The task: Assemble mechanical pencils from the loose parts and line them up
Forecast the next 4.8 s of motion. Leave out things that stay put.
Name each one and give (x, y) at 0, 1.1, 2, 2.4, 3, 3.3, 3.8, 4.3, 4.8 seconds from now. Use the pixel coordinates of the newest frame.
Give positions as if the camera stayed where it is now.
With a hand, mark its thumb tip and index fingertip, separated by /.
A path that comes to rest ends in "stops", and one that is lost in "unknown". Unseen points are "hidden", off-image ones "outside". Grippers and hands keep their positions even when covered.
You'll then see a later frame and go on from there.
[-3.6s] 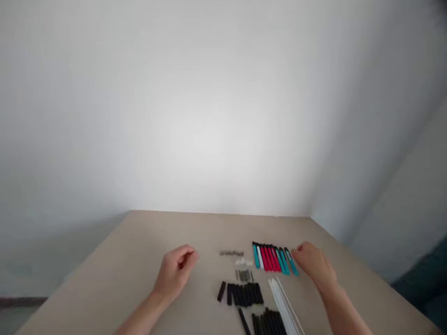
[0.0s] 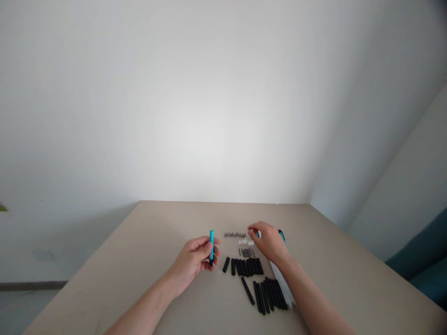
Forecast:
teal pencil barrel with black end: (212, 247) (218, 246) (217, 252) (217, 251) (218, 251) (218, 246) (222, 250) (218, 246) (222, 262)
left hand: (216, 244)/(220, 246) (221, 252)/(224, 253) (221, 254)/(224, 257) (221, 253)/(224, 257) (222, 254)/(221, 263) (221, 248)/(220, 257) (225, 251)/(225, 262) (224, 249)/(223, 260) (229, 259)/(226, 272)
right hand: (252, 231)/(248, 232) (246, 235)/(244, 237) (231, 246)/(227, 247) (229, 248)/(227, 249) (237, 239)/(234, 239) (269, 236)/(268, 241) (284, 259)/(287, 266) (287, 259)/(287, 266) (280, 265)/(280, 270)

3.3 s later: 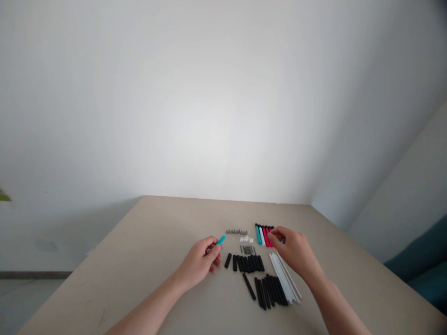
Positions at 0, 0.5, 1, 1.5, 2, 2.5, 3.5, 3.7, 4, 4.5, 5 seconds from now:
teal pencil barrel with black end: (219, 243) (223, 247) (220, 244) (225, 259) (236, 264) (240, 267) (208, 235) (208, 239) (206, 238) (219, 241) (221, 246)
thin white inner tube: hidden (291, 280) (293, 279) (296, 277) (293, 274) (290, 267) (229, 244) (237, 258) (231, 240) (241, 231) (241, 235)
left hand: (224, 245)/(222, 253) (228, 248)/(227, 259) (226, 246)/(225, 256) (232, 256)/(229, 268) (241, 267)/(241, 280) (245, 270)/(246, 283) (217, 232)/(221, 236) (223, 240)/(222, 248) (222, 238)/(218, 247) (222, 243)/(227, 246) (225, 247)/(227, 257)
right hand: (271, 234)/(270, 240) (285, 258)/(287, 264) (287, 258)/(287, 264) (281, 263)/(281, 268) (295, 261)/(292, 259) (296, 271)/(295, 276) (231, 242)/(229, 242) (235, 251)/(232, 256) (239, 243)/(234, 239) (254, 225)/(249, 227) (252, 228)/(249, 231)

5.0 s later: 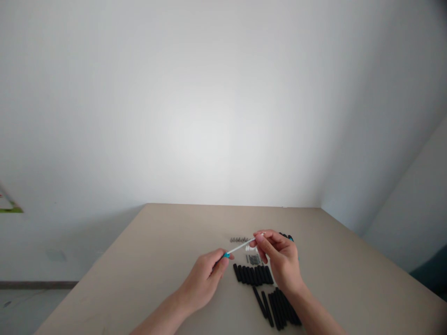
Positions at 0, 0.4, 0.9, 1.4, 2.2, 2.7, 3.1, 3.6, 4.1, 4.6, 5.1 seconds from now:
teal pencil barrel with black end: (226, 256) (224, 261) (219, 263) (212, 264) (213, 269) (212, 270) (211, 269) hidden hidden hidden hidden
thin white inner tube: (246, 244) (236, 253) (232, 254) (229, 249) (222, 245) (221, 243) (221, 242) (221, 243) (223, 247) (227, 251) (227, 251)
left hand: (229, 257)/(232, 268) (230, 262)/(233, 268) (231, 264)/(232, 269) (226, 256)/(226, 270) (221, 248)/(223, 257) (221, 247)/(221, 259) (221, 246)/(220, 259) (222, 247)/(220, 260) (222, 250)/(221, 265) (223, 254)/(223, 270) (224, 253)/(222, 269)
right hand: (258, 236)/(254, 239) (240, 247)/(238, 252) (236, 250)/(233, 258) (250, 241)/(247, 242) (262, 244)/(256, 243) (245, 285)/(231, 263) (247, 264)/(236, 251) (261, 237)/(257, 238) (257, 284)/(266, 289) (257, 298)/(258, 297) (257, 302)/(257, 299)

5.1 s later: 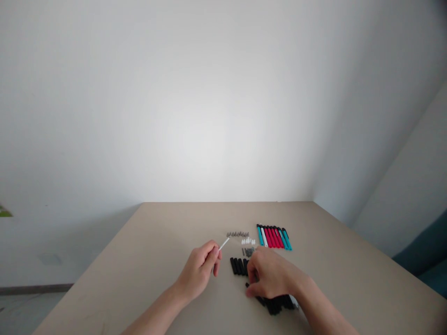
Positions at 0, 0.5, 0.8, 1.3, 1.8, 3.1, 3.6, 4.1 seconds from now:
long black pencil tube: (257, 297) (251, 256) (248, 234) (236, 244) (228, 253) (229, 256) (228, 259) (227, 261)
left hand: (220, 247)/(219, 262) (222, 251)/(220, 266) (222, 253)/(218, 267) (223, 255)/(224, 261) (225, 263)/(224, 252) (227, 263)/(229, 265) stops
right hand: (252, 292)/(252, 288) (246, 265)/(246, 268) (250, 235)/(248, 234) (240, 243)/(237, 244) (233, 252)/(230, 251) (235, 257)/(235, 260) (234, 258)/(236, 263) (232, 259)/(236, 268)

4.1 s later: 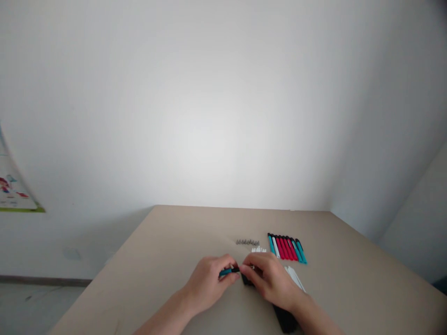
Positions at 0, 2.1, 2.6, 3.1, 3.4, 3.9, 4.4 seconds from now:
teal pencil barrel with black end: (226, 272) (216, 262) (214, 264) (213, 264) (215, 262) (220, 268) (217, 265)
long black pencil tube: (237, 270) (231, 252) (229, 254) (228, 254) (230, 254) (234, 263) (230, 257)
left hand: (237, 275)/(238, 276) (227, 256)/(228, 263) (226, 256)/(228, 265) (225, 254)/(224, 269) (229, 258)/(226, 268) (234, 266)/(231, 273) (230, 260)/(227, 270)

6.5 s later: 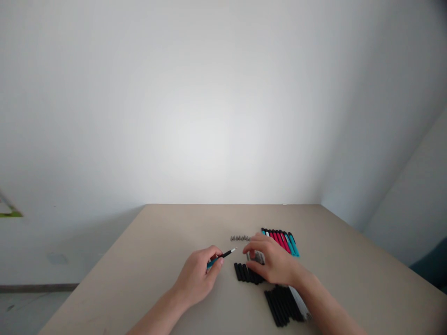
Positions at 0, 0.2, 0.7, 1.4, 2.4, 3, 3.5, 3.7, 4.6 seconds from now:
short black grip sleeve: (237, 272) (237, 270) (240, 252) (244, 241) (239, 249) (236, 254) (232, 257) stops
left hand: (222, 258)/(222, 266) (222, 257)/(222, 264) (222, 254)/(222, 261) (221, 252)/(221, 259) (222, 259)/(224, 263) (223, 262)/(226, 260) (226, 264)/(229, 259) stops
right hand: (251, 263)/(245, 257) (242, 286)/(235, 264) (245, 261)/(237, 247) (246, 246)/(235, 237) (244, 252)/(240, 248) (240, 257)/(239, 255) (236, 261)/(232, 258) (237, 258)/(233, 256) (235, 262)/(232, 262)

